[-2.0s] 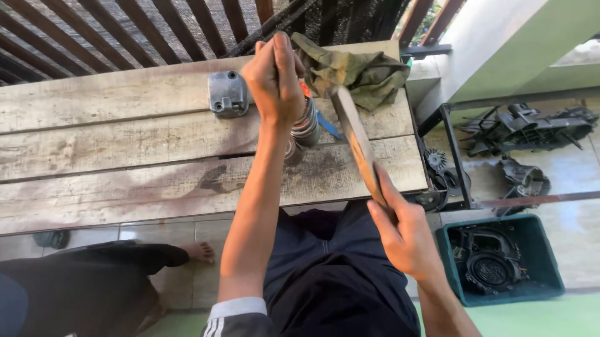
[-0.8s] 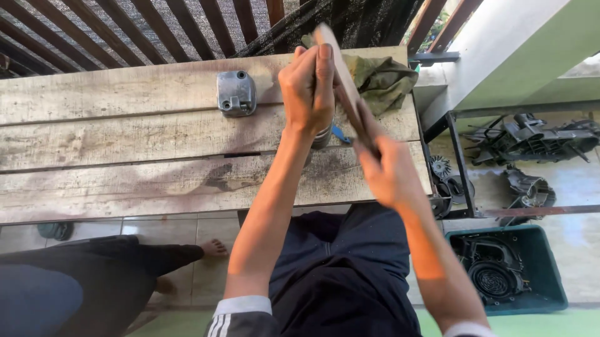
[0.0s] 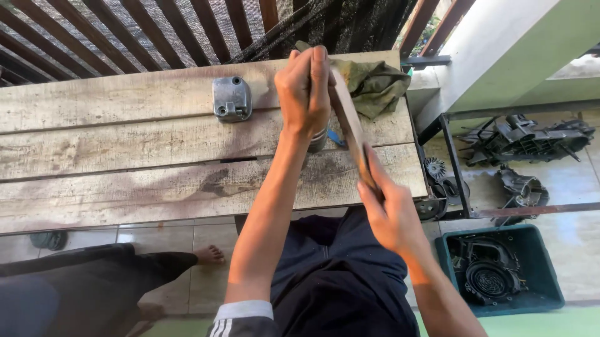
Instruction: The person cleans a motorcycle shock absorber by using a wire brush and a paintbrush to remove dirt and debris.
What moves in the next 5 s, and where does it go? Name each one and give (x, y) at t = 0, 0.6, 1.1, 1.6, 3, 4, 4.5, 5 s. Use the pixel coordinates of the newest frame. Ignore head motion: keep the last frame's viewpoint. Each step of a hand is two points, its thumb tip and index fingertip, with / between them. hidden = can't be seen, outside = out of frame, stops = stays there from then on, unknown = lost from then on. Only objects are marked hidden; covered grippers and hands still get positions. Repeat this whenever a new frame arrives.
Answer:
shock absorber with orange collar: (319, 133) (314, 117) (321, 121) (322, 120) (321, 127) (319, 128) (313, 119) (310, 116)
wooden wire brush: (351, 126) (349, 151) (333, 74) (358, 174) (339, 83) (335, 68) (353, 171) (322, 72)
left hand: (317, 51)/(324, 75) (296, 44)/(312, 75) (312, 52)/(319, 81) (309, 50)/(318, 77) (312, 53)/(321, 78) (314, 48)/(323, 72) (300, 43)/(311, 71) (289, 51)/(302, 75)
right hand: (363, 182)/(370, 145) (364, 206)/(372, 167) (347, 129)/(351, 88) (374, 224)/(382, 186) (355, 134)/(355, 93) (353, 119)/(355, 77) (377, 218)/(377, 186) (343, 113)/(341, 83)

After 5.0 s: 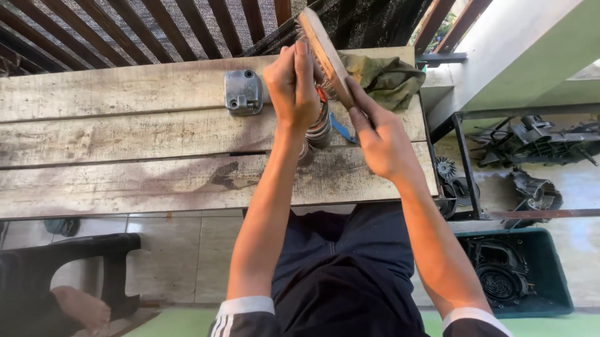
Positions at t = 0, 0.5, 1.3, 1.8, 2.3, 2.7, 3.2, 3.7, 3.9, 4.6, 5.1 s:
shock absorber with orange collar: (320, 112) (326, 122) (328, 124) (325, 137) (323, 129) (327, 133) (328, 119) (327, 127) (325, 120) (315, 108) (329, 122)
wooden wire brush: (333, 67) (381, 150) (371, 172) (343, 73) (379, 167) (345, 69) (378, 180) (339, 70) (356, 134) (344, 148) (353, 121)
left hand: (300, 45)/(313, 70) (320, 43)/(327, 71) (324, 44)/(333, 73) (331, 50)/(336, 74) (328, 43)/(334, 71) (330, 49)/(335, 72) (323, 39)/(330, 68) (325, 46)/(331, 74) (316, 45)/(324, 74) (303, 48)/(311, 83) (325, 40)/(331, 71)
right hand: (352, 110)/(352, 79) (393, 213)/(396, 181) (388, 224)/(391, 189) (360, 121)/(362, 85) (391, 221)/(394, 186) (361, 121)/(362, 83) (394, 233)/(395, 199) (355, 123)/(357, 82) (366, 192)/(374, 153) (354, 206)/(361, 168) (350, 191)/(365, 153)

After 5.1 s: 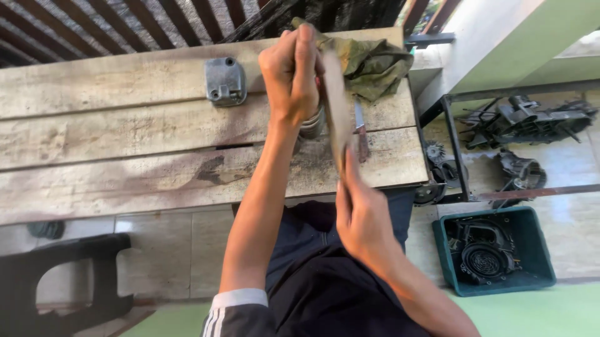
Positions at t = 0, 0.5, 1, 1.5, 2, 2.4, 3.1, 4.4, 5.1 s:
shock absorber with orange collar: (313, 116) (316, 106) (315, 105) (319, 107) (314, 110) (312, 96) (302, 97) (314, 115) (318, 104)
wooden wire brush: (338, 114) (356, 148) (338, 86) (362, 146) (335, 81) (365, 155) (336, 156) (345, 94) (361, 151)
left hand: (304, 30)/(313, 62) (305, 27)/(316, 58) (304, 20)/(315, 55) (319, 22)/(327, 58) (306, 23)/(318, 55) (294, 14)/(307, 53) (289, 15)/(301, 50) (332, 72)/(329, 98) (330, 37)/(325, 75)
right hand: (339, 186)/(352, 146) (368, 206)/(374, 166) (346, 154)/(355, 110) (366, 209)/(375, 169) (346, 149)/(353, 106) (368, 212)/(378, 175) (353, 208)/(362, 167) (346, 158)/(358, 115) (374, 212)/(376, 173)

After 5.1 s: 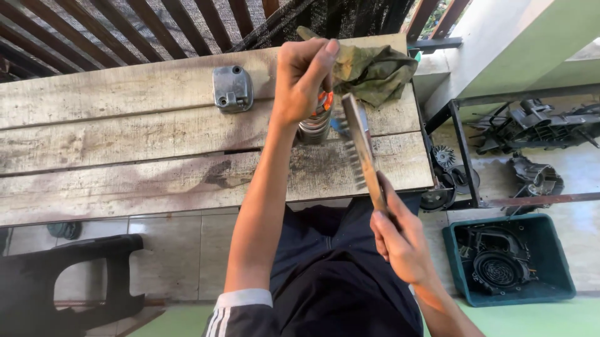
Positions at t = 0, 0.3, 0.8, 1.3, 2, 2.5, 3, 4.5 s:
shock absorber with orange collar: (320, 108) (328, 108) (327, 106) (325, 96) (322, 99) (320, 132) (299, 104) (293, 99)
wooden wire brush: (363, 154) (355, 111) (346, 102) (343, 111) (342, 113) (345, 84) (395, 155) (306, 77)
left hand: (331, 43)/(327, 80) (339, 52)/(334, 81) (323, 37)/(326, 71) (310, 26)/(319, 59) (302, 17)/(310, 54) (330, 51)/(327, 71) (271, 25)/(276, 70) (252, 21)/(274, 50)
right hand: (376, 215)/(378, 176) (360, 172)/(367, 129) (350, 163)/(357, 114) (343, 171)/(354, 126) (336, 162)/(354, 122) (350, 136)/(359, 98) (408, 206)/(406, 173) (314, 128)/(324, 86)

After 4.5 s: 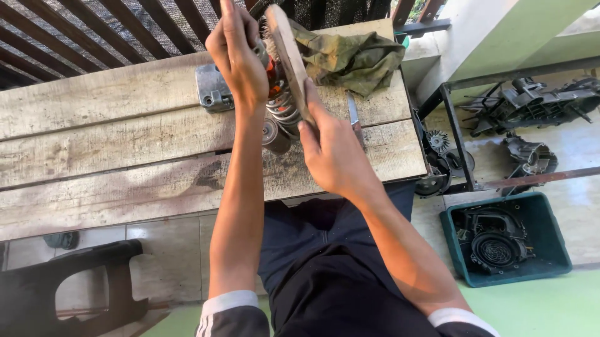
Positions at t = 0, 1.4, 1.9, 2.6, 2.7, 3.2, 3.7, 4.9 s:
shock absorber with orange collar: (277, 92) (301, 103) (304, 108) (302, 107) (303, 112) (295, 96) (299, 104) (291, 94)
wooden wire brush: (290, 67) (310, 99) (316, 92) (311, 62) (317, 85) (304, 81) (304, 84) (308, 91)
left hand: (226, 8)/(254, 40) (274, 9)/(294, 51) (282, 6)/(299, 49) (297, 15)/(308, 57) (290, 9)/(307, 50) (276, 6)/(289, 47) (280, 2)/(294, 44) outside/(291, 20)
right hand: (302, 122)/(310, 76) (329, 154)/(336, 103) (330, 148)/(336, 97) (332, 121)/(338, 68) (335, 143)/(344, 92) (322, 143)/(330, 88) (326, 144)/(335, 86) (327, 144)/(323, 117)

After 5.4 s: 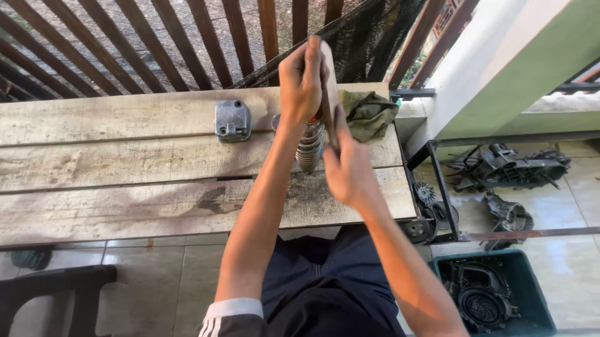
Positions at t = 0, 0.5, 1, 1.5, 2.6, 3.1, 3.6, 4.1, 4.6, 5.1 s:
shock absorber with orange collar: (312, 129) (310, 122) (315, 121) (320, 121) (312, 120) (313, 115) (312, 122) (312, 116) (308, 116) (307, 120)
wooden wire brush: (330, 97) (327, 82) (348, 123) (374, 157) (369, 166) stops
blue-handled paintbrush: (327, 154) (327, 154) (327, 154) (327, 154) (361, 118) (396, 136) (398, 153) (382, 128) (385, 42) (356, 92)
left hand: (315, 40)/(321, 70) (307, 43)/(315, 74) (310, 41)/(320, 62) (316, 45)/(329, 68) (302, 45)/(314, 69) (306, 44)/(315, 67) (306, 43)/(314, 68) (315, 42)/(321, 65) (312, 43)/(318, 64) (309, 44)/(316, 66)
right hand: (329, 145)/(341, 106) (331, 123)/(338, 83) (352, 167)/(362, 131) (364, 182)/(374, 161) (368, 131)/(372, 127) (400, 154)/(404, 148) (404, 167)/(410, 159) (413, 117)/(424, 107) (401, 38)/(408, 37) (385, 73)/(391, 72)

